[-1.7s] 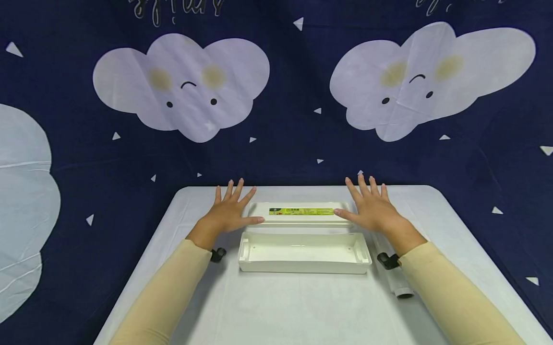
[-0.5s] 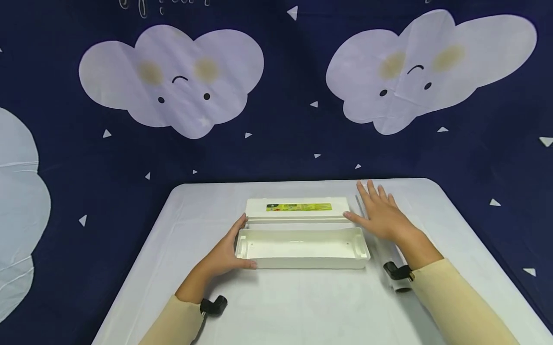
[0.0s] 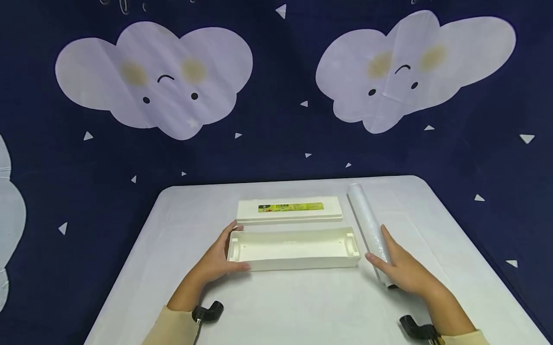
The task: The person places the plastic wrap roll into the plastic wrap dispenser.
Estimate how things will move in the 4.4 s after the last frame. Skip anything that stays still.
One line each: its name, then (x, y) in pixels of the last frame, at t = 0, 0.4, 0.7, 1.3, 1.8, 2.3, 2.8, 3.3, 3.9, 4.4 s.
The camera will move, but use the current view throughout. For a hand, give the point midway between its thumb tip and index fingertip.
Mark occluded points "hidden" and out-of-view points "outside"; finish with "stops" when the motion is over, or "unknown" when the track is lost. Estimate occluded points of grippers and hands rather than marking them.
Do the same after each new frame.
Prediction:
clear plastic wrap roll: (370, 230) (373, 230) (373, 230) (374, 225) (384, 200) (337, 181) (297, 207) (282, 229) (283, 235) (283, 236)
right hand: (378, 237) (383, 250) (382, 252) (389, 250) (406, 222) (373, 198) (344, 215) (330, 229) (328, 235) (326, 236)

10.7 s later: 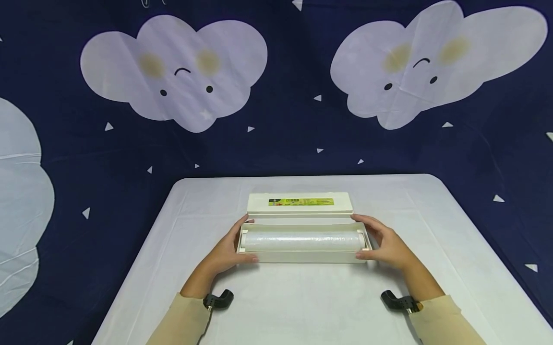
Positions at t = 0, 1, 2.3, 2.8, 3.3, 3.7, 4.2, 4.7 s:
left hand: (253, 236) (252, 236) (254, 201) (258, 204) (259, 205) (257, 205) (254, 205) (251, 209)

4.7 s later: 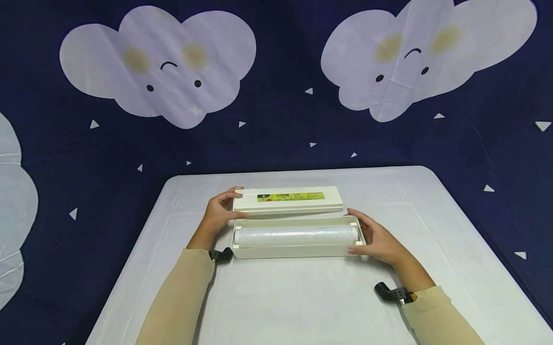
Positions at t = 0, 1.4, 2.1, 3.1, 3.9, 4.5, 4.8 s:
white dispenser lid with yellow-green label: (289, 198) (284, 197) (285, 198) (289, 203) (292, 214) (296, 227) (297, 230)
left hand: (245, 206) (237, 206) (235, 208) (236, 213) (238, 225) (240, 239) (241, 242)
right hand: (348, 230) (355, 208) (340, 197) (341, 208) (347, 220) (351, 233) (354, 236)

